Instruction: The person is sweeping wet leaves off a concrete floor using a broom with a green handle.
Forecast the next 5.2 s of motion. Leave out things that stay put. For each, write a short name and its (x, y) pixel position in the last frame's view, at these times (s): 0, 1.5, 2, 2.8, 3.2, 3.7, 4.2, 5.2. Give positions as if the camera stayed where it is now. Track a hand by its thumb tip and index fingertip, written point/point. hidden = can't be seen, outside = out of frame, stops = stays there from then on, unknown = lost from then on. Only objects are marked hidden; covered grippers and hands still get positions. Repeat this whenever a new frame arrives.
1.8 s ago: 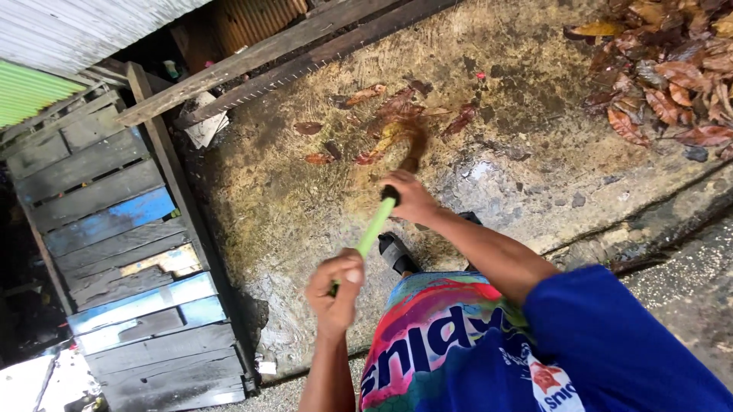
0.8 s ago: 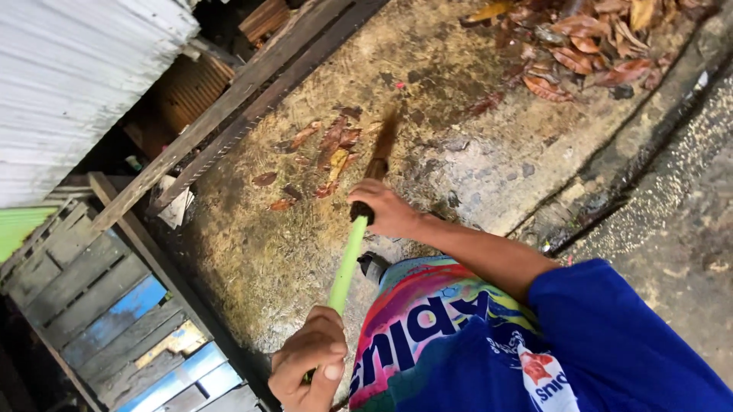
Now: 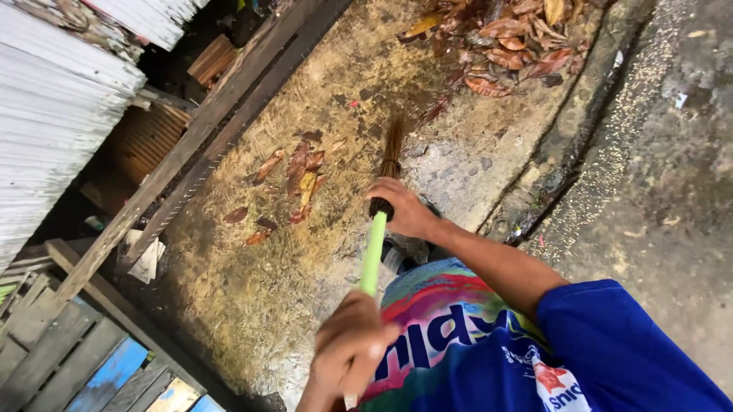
stick broom with green handle: (380, 212) (484, 145) (397, 219) (277, 333) (266, 338) (257, 348) (310, 300) (417, 175)
yellow leaf: (307, 187) (307, 187) (307, 187) (307, 187) (231, 255) (238, 245) (340, 193) (506, 82)
large ribbed brown leaf: (300, 162) (300, 162) (300, 162) (300, 162) (300, 162) (217, 233) (314, 149) (314, 149)
left hand: (383, 342)/(388, 333) (515, 208)/(515, 197) (437, 344)/(431, 337) outside outside outside outside (402, 267)/(405, 259)
right hand: (373, 223)/(367, 198) (463, 165)/(455, 145) (397, 221)/(379, 208) (299, 322)/(292, 317) (284, 328)/(281, 323) (279, 331)/(278, 328) (327, 287)/(324, 283) (401, 182)/(401, 179)

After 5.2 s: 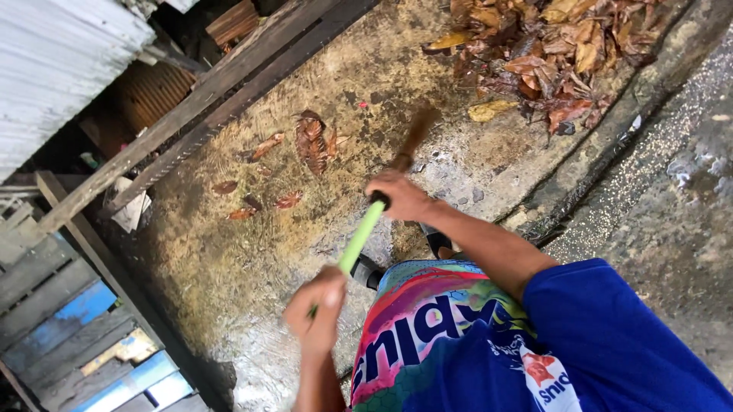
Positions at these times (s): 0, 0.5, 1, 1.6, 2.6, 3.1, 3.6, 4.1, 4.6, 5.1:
stick broom with green handle: (379, 203) (421, 170) (472, 148) (395, 198) (257, 273) (256, 251) (216, 262) (256, 235) (298, 234) (293, 249)
large ribbed brown leaf: (310, 142) (310, 142) (310, 142) (310, 142) (310, 142) (310, 142) (310, 142) (310, 149) (318, 153) (351, 140)
left hand: (336, 294)/(341, 286) (366, 267)/(372, 257) (430, 209)/(435, 201) (367, 266)/(372, 258) (205, 370)/(210, 357) (198, 332)/(203, 320) (135, 408)/(143, 393) (202, 331)/(209, 320) (253, 308)/(258, 299) (250, 379)/(253, 366)
right hand: (369, 203)/(369, 200) (402, 185)/(405, 172) (458, 158)/(458, 147) (395, 205)/(390, 196) (282, 268)/(279, 263) (276, 247)/(270, 242) (238, 255)/(237, 254) (272, 230)/(270, 228) (310, 232)/(306, 231) (299, 248)/(300, 247)

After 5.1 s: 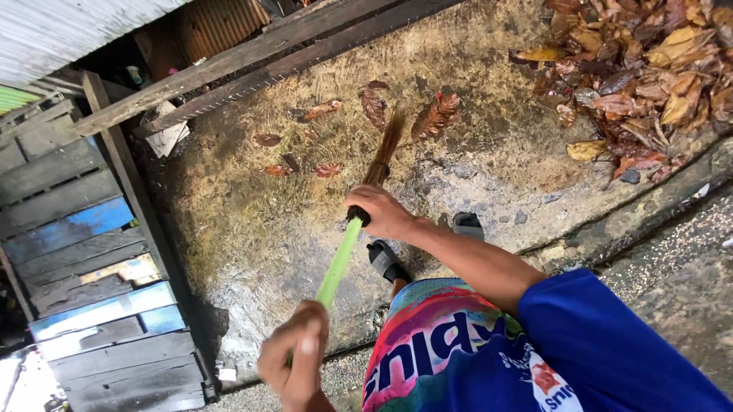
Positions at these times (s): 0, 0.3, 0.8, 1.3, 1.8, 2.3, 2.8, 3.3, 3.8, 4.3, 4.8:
stick broom with green handle: (357, 217) (427, 207) (407, 197) (481, 167) (503, 152) (500, 164) (499, 179) (300, 248) (296, 230) (305, 211) (323, 219)
large ribbed brown leaf: (435, 116) (454, 110) (476, 97) (535, 54) (536, 47) (575, 53) (552, 65) (523, 83) stops
left hand: (311, 339)/(315, 328) (375, 267)/(381, 258) (384, 290)/(392, 280) (477, 252)/(481, 244) (471, 205)/(476, 197) (504, 249)/(515, 243) (494, 269)/(505, 260) (291, 381)/(294, 370) (263, 338)/(271, 330) (271, 288)/(278, 278) (270, 368)/(272, 364)
right hand: (352, 216)/(355, 215) (421, 206)/(419, 204) (384, 198)/(387, 197) (453, 169)/(456, 162) (479, 151)/(482, 148) (466, 166)/(469, 162) (477, 176)/(479, 168) (315, 246)/(306, 233) (318, 227)/(310, 215) (320, 210)/(317, 204) (328, 219)/(324, 210)

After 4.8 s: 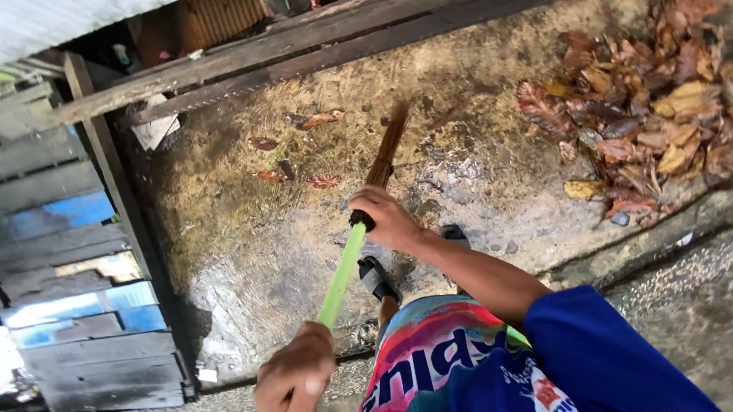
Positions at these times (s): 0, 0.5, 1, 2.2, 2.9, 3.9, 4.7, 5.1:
stick broom with green handle: (361, 222) (505, 170) (547, 143) (513, 156) (531, 147) (366, 250) (214, 303) (124, 321)
left hand: (322, 383)/(324, 378) (481, 255)/(491, 245) (507, 201)/(516, 194) (511, 254)/(515, 254) (551, 236)/(558, 229) (352, 394)/(357, 382) outside outside
right hand: (354, 222)/(351, 213) (476, 175)/(480, 166) (520, 146)/(524, 143) (476, 161)/(478, 154) (489, 148)/(493, 145) (376, 240)/(366, 227) (242, 290)/(236, 285) (161, 312)/(149, 305)

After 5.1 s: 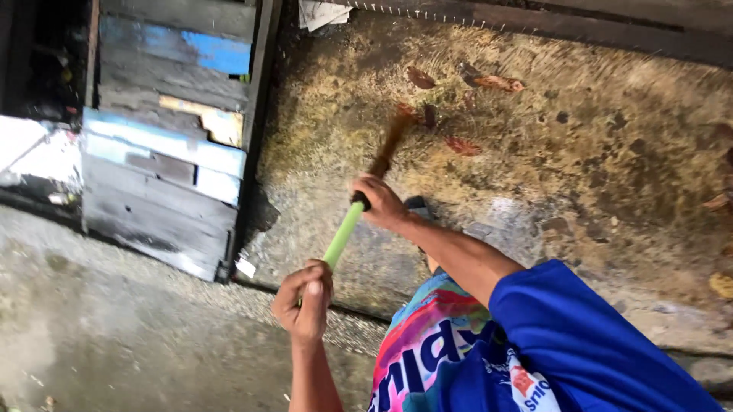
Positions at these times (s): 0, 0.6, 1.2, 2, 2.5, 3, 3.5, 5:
stick broom with green handle: (360, 203) (320, 178) (394, 198) (382, 224) (427, 214) (394, 230) (441, 245) (544, 264)
reddish-brown leaf: (462, 145) (462, 145) (462, 145) (462, 145) (465, 185) (482, 184) (565, 180) (585, 141)
left hand: (314, 286)/(317, 278) (215, 277)/(221, 270) (293, 258)/(305, 253) (259, 326)/(269, 318) (331, 276)/(345, 272) (328, 308)/(338, 307) (374, 360)/(387, 366) (520, 401)/(527, 396)
right hand: (356, 204)/(354, 192) (324, 183)/(322, 170) (393, 185)/(399, 181) (378, 209)/(378, 207) (423, 199)/(424, 198) (386, 219)/(387, 216) (430, 231)/(437, 219) (504, 234)/(511, 229)

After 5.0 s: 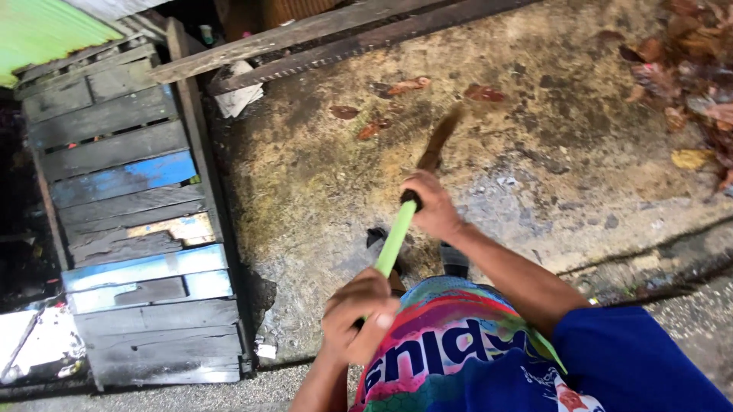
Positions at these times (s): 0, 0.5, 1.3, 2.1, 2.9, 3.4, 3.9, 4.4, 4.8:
stick broom with green handle: (410, 203) (261, 201) (234, 184) (378, 182) (502, 162) (424, 129) (471, 116) (529, 111) (529, 99)
long orange-brown leaf: (408, 86) (408, 86) (325, 70) (494, 67) (494, 67) (494, 67) outside hidden hidden
reddish-brown leaf: (486, 93) (486, 93) (486, 93) (486, 93) (568, 78) (550, 66) (571, 51) (591, 37) outside
left hand: (389, 314)/(391, 306) (236, 283)/(240, 277) (179, 270)/(186, 268) (334, 253)/(339, 244) (447, 227)/(452, 218) (392, 212)/(394, 203) (393, 196)/(393, 207) (462, 161)/(472, 154) (494, 182)/(505, 177)
right hand: (402, 198)/(402, 190) (266, 207)/(263, 202) (255, 184)/(249, 179) (379, 187)/(380, 174) (473, 163)/(482, 159) (402, 138)/(411, 126) (453, 120)/(456, 109) (505, 121)/(509, 114) (494, 108)/(497, 103)

